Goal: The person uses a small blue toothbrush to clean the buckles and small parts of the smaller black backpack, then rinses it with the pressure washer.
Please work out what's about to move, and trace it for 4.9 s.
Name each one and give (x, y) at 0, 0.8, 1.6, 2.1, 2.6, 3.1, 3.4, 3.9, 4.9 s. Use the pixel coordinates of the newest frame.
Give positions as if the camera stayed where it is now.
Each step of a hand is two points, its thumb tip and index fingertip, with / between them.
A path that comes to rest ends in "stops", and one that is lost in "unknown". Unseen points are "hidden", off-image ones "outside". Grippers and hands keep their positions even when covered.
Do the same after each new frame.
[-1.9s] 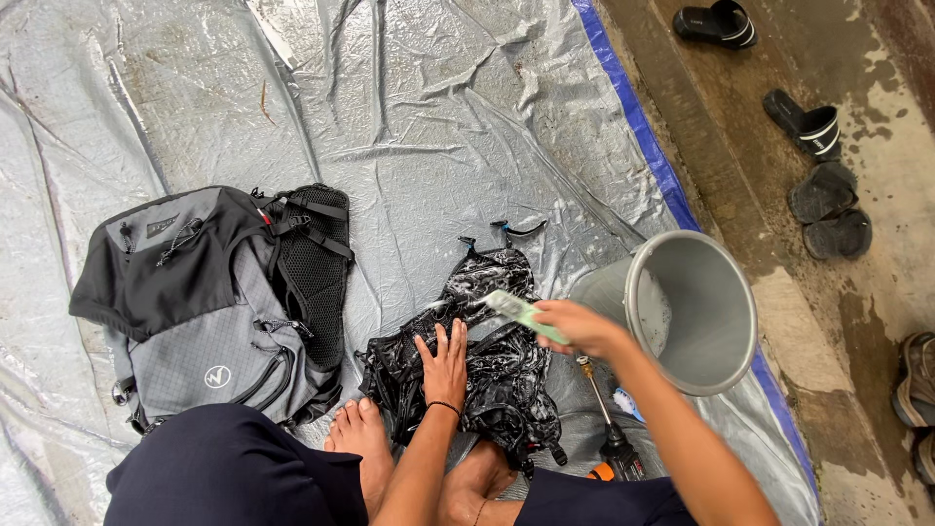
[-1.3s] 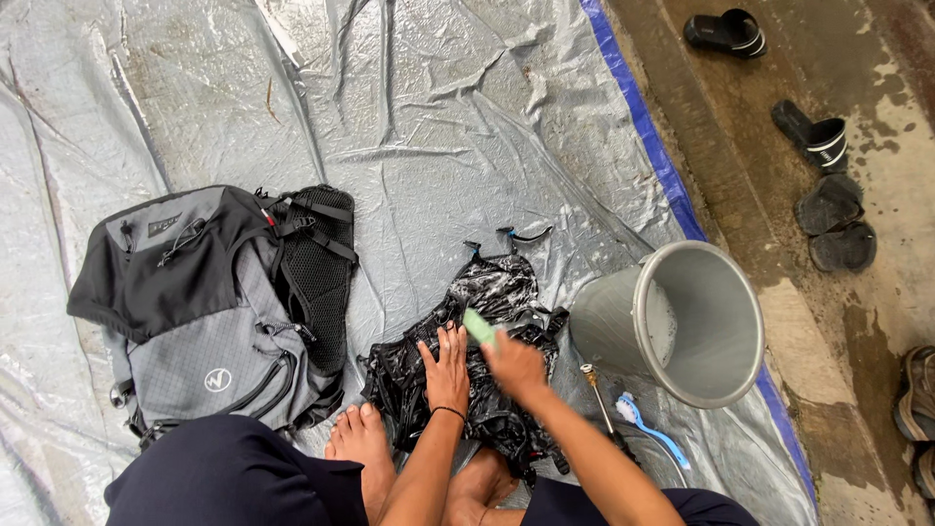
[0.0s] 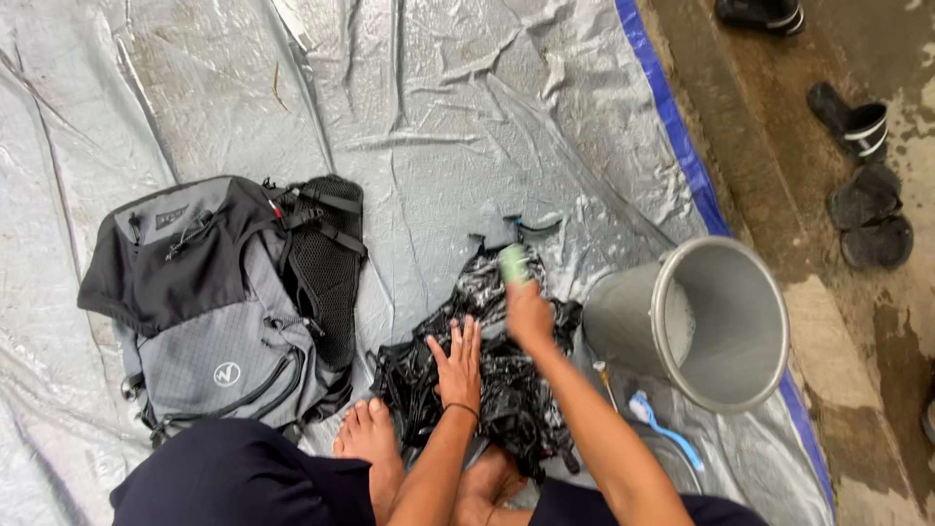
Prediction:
light green scrub brush: (516, 272) (480, 313) (484, 333) (523, 275) (486, 300) (498, 324) (495, 322) (486, 302) (553, 251)
left hand: (435, 393)/(478, 330) (436, 394)/(475, 335) (469, 376)/(473, 334) (464, 371)/(475, 325) (444, 382)/(474, 326) (443, 390)/(474, 330) (448, 387)/(475, 328) (434, 395)/(474, 334) (437, 391)/(476, 329)
right hand: (507, 292)/(527, 300) (474, 341)/(497, 336) (480, 354)/(508, 354) (517, 289)/(540, 303) (477, 333)/(501, 334) (494, 352)/(521, 351) (482, 352)/(507, 360) (485, 323)/(512, 309) (543, 256)/(549, 283)

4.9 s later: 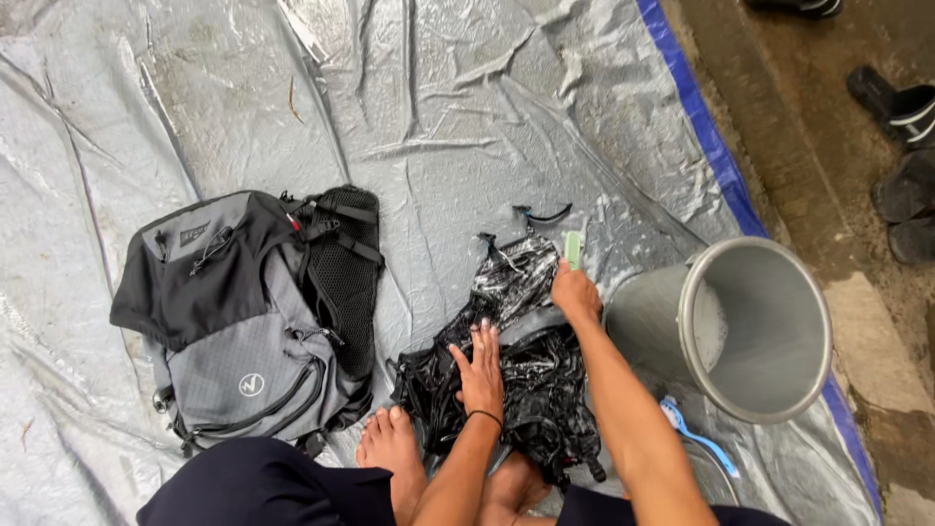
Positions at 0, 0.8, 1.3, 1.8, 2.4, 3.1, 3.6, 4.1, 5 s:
light green scrub brush: (573, 254) (545, 311) (541, 316) (533, 364) stops
small wet black backpack: (510, 365) (510, 375) (508, 372) (502, 384) (511, 389) (521, 398) (525, 403) (521, 398) (511, 390)
left hand: (457, 398)/(495, 336) (454, 406)/(497, 344) (502, 258)/(501, 255) (490, 289)/(481, 278) (507, 308)/(500, 304) (532, 310)/(534, 301) (516, 292)/(524, 281) (526, 283)/(518, 289) (513, 269)/(513, 277)
right hand: (562, 259)/(569, 287) (534, 325)/(551, 345) (516, 339)/(526, 358) (525, 283)/(522, 267) (508, 306)/(499, 293) (529, 319)/(520, 298) (509, 301)/(519, 286) (515, 297)/(528, 294) (520, 297)/(529, 282)

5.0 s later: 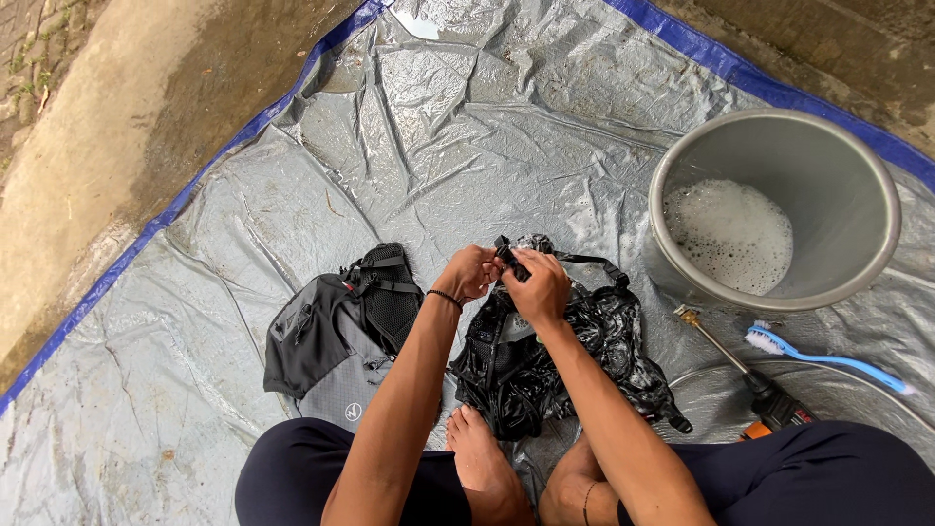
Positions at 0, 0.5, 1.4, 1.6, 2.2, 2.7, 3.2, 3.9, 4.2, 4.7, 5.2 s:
left hand: (504, 250)/(506, 258) (502, 245)/(501, 254) (525, 289)/(526, 274) (523, 294)/(527, 279) (511, 285)/(516, 277) (525, 294)/(524, 276) (533, 294)/(522, 273) (549, 291)/(533, 275) (527, 270)/(526, 255) (519, 268)/(518, 245) (536, 265)/(530, 248)
right hand: (507, 271)/(511, 256) (509, 260)/(511, 260) (526, 253)/(527, 255) (531, 250)/(528, 251) (500, 287)/(502, 270) (518, 295)/(519, 284) (531, 274)/(526, 270) (541, 274)/(531, 263) (536, 278)/(522, 264) (508, 264)/(513, 248) (522, 264)/(519, 249)

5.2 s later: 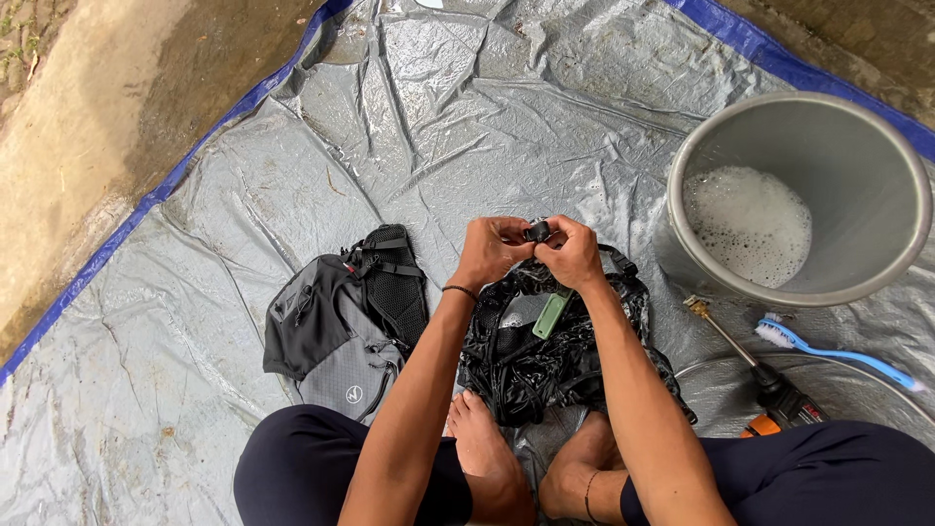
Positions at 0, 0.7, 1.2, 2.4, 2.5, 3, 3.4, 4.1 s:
left hand: (549, 252)/(543, 234) (549, 258)/(546, 235) (547, 255)/(541, 230) (537, 261)/(536, 233) (534, 257)/(533, 230) (526, 257)/(525, 231) (524, 250)/(523, 225) (522, 245)/(517, 213)
right hand: (534, 250)/(532, 234) (537, 239)/(533, 244) (534, 239)/(533, 240) (520, 241)/(520, 239) (518, 240)/(519, 239) (508, 234)/(509, 231) (498, 258)/(504, 244) (511, 263)/(519, 241)

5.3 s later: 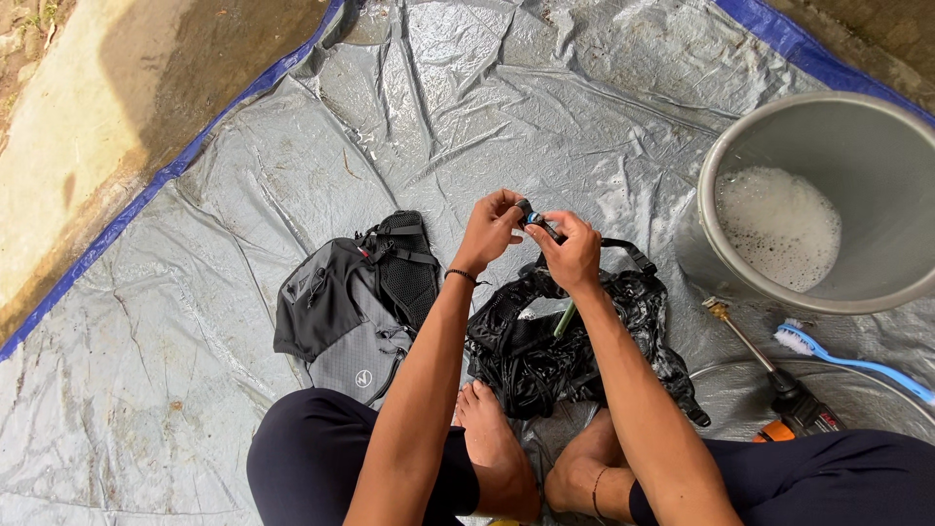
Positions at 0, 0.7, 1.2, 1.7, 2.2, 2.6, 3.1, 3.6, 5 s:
left hand: (526, 212)/(533, 203) (543, 219)/(540, 199) (537, 212)/(533, 196) (539, 214)/(535, 199) (559, 312)/(562, 299) (575, 337)/(560, 328) (567, 255)/(588, 224) (559, 256)/(562, 234) (554, 232)/(553, 208)
right hand: (524, 229)/(540, 218) (540, 226)/(545, 226) (547, 235)/(552, 234) (561, 235)/(563, 231) (590, 269)/(598, 291) (590, 313)/(605, 304) (576, 264)/(581, 277) (565, 230)/(544, 236) (542, 238)/(547, 213)

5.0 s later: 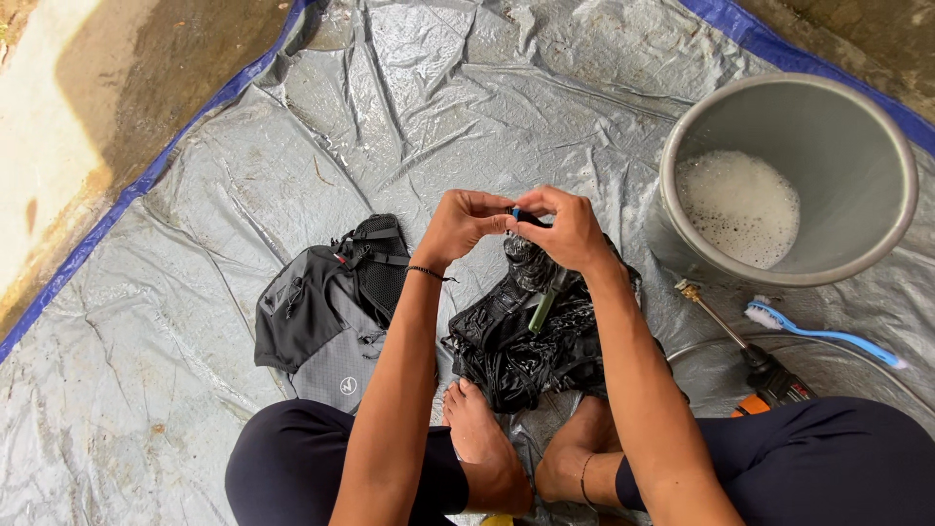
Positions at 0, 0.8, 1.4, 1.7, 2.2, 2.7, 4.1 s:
left hand: (524, 228)/(521, 204) (512, 220)/(512, 206) (522, 200)/(517, 185) (523, 196)/(520, 183) (552, 268)/(538, 262) (560, 251)/(544, 267) (534, 220)/(524, 206)
right hand: (512, 234)/(516, 209) (523, 236)/(529, 226) (525, 216)/(524, 214) (522, 222)/(528, 222) (559, 193)/(565, 199) (541, 218)/(544, 222) (509, 224)/(517, 212)

